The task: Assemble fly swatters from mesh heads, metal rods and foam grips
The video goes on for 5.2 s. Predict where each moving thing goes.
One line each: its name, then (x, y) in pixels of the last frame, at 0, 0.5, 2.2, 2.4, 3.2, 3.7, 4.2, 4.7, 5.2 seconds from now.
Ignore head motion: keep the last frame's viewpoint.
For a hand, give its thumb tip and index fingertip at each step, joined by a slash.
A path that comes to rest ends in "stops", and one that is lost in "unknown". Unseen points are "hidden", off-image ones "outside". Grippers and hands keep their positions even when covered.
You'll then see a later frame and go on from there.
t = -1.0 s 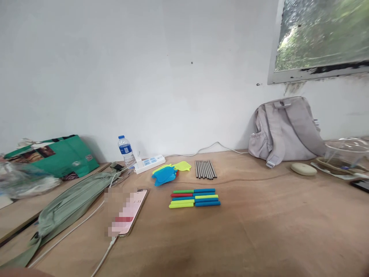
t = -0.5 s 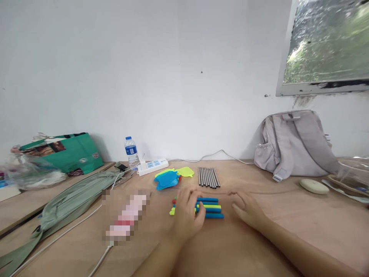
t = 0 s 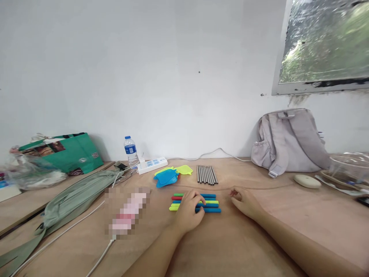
blue foam grip: (210, 210) (210, 210) (210, 207) (207, 196) (208, 204) (208, 206) (211, 210) (213, 211) (208, 204)
telescopic metal rod: (214, 175) (214, 175) hidden hidden (245, 198) (243, 200) (242, 204) (235, 208) (223, 201)
left hand: (199, 209)/(205, 206) (193, 207)/(199, 205) (206, 209)/(206, 209) (203, 200)/(204, 201) (203, 205)/(205, 205) (204, 208)/(204, 208) (212, 211)/(208, 213) (215, 210)/(210, 214) (207, 202)/(199, 205)

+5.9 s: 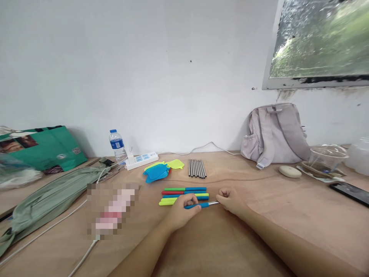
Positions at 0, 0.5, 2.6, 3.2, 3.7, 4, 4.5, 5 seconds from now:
blue foam grip: (197, 206) (194, 201) (237, 171) (248, 177) (245, 173) (248, 173) (248, 176) (244, 178)
telescopic metal rod: (212, 203) (208, 200) (225, 194) (240, 194) (240, 194) (240, 193) (220, 179) (218, 181)
blue mesh swatter head: (157, 172) (157, 172) (156, 174) (153, 174) (153, 174) (156, 169) (188, 187) (189, 188)
left hand: (202, 206)/(197, 209) (196, 203)/(196, 204) (152, 184)/(159, 174) (155, 184)/(161, 179) (155, 180)/(161, 174) (153, 171)/(154, 164) (179, 179)/(178, 179) (182, 180)/(181, 180)
right hand: (217, 197)/(226, 200) (214, 201)/(218, 204) (227, 178)/(226, 184) (243, 171)/(243, 181) (238, 169)/(241, 182) (241, 172)/(242, 184) (244, 169)/(242, 175) (239, 172)/(239, 176)

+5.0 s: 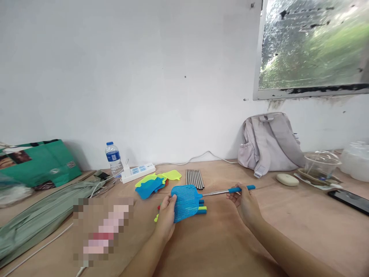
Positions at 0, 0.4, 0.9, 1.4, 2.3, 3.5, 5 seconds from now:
blue foam grip: (242, 189) (241, 189) (243, 188) (244, 190) (241, 193) (228, 191) (241, 192)
telescopic metal rod: (216, 193) (216, 197) (219, 197) (218, 195) (216, 196) (207, 191) (221, 196)
blue mesh swatter head: (186, 202) (185, 204) (187, 204) (184, 203) (183, 200) (178, 195) (181, 208)
left hand: (178, 193)/(178, 193) (182, 196)/(180, 191) (192, 209)/(185, 201) (192, 208)/(181, 199) (190, 206)/(180, 196) (176, 197)/(175, 191) (204, 205)/(206, 206)
right hand: (236, 183)/(237, 187) (235, 184)/(236, 189) (236, 182)/(240, 191) (234, 185)/(240, 193) (232, 187)/(239, 197) (223, 198)/(220, 192) (233, 189)/(233, 194)

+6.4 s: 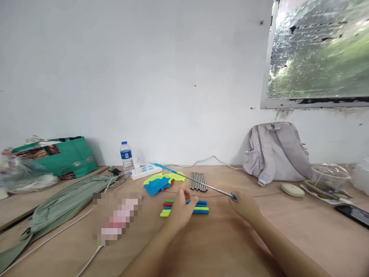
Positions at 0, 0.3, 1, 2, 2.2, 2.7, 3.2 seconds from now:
blue foam grip: (239, 199) (233, 203) (259, 192) (291, 196) (292, 196) (295, 199) (285, 201)
telescopic metal rod: (211, 188) (206, 194) (212, 188) (220, 192) (221, 193) (227, 196) (221, 197)
blue mesh swatter head: (164, 168) (152, 177) (129, 180) (126, 188) (126, 188) (126, 191) (132, 190)
left hand: (193, 195)/(190, 193) (175, 178)/(180, 183) (155, 176)/(159, 183) (151, 182)/(153, 190) (151, 183)/(153, 190) (150, 183)/(153, 192) (155, 186)/(157, 189)
right hand: (232, 198)/(233, 204) (226, 201)/(226, 204) (250, 189)/(252, 193) (277, 193)/(281, 197) (279, 193)/(283, 196) (281, 196)/(283, 199) (275, 200)/(278, 205)

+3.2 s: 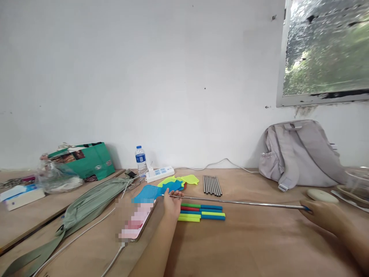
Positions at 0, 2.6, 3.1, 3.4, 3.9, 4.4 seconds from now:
blue foam grip: (315, 210) (299, 206) (299, 209) (290, 211) (293, 210) (274, 212)
telescopic metal rod: (238, 202) (231, 198) (230, 197) (224, 200) (221, 201) (214, 202)
blue mesh swatter head: (148, 193) (160, 190) (161, 187) (150, 187) (148, 195) (144, 190)
right hand: (302, 209)/(306, 214) (276, 205)/(288, 208) (276, 206)/(288, 211) (271, 208)/(279, 213) (276, 207)/(278, 212) (262, 214)/(262, 215)

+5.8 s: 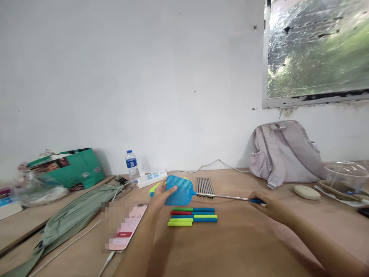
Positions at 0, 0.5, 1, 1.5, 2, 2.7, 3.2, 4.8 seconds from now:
blue foam grip: (261, 202) (273, 195) (270, 197) (268, 196) (261, 201) (245, 208) (276, 197) (291, 212)
telescopic metal rod: (223, 196) (232, 198) (231, 198) (230, 195) (224, 200) (222, 204) (259, 185) (268, 196)
blue mesh swatter head: (179, 191) (183, 206) (186, 205) (184, 200) (181, 202) (193, 199) (241, 173) (251, 183)
left hand: (175, 186)/(172, 178) (189, 198)/(185, 193) (193, 198)/(184, 193) (192, 194)/(187, 188) (189, 198)/(182, 192) (192, 187)/(187, 188) (165, 193)/(162, 193) (172, 202)/(177, 201)
right hand: (250, 202)/(250, 203) (263, 195)/(258, 192) (260, 200)/(260, 201) (257, 197)/(254, 196) (249, 205)/(252, 207) (243, 211)/(235, 206) (273, 198)/(272, 199) (227, 199)/(230, 201)

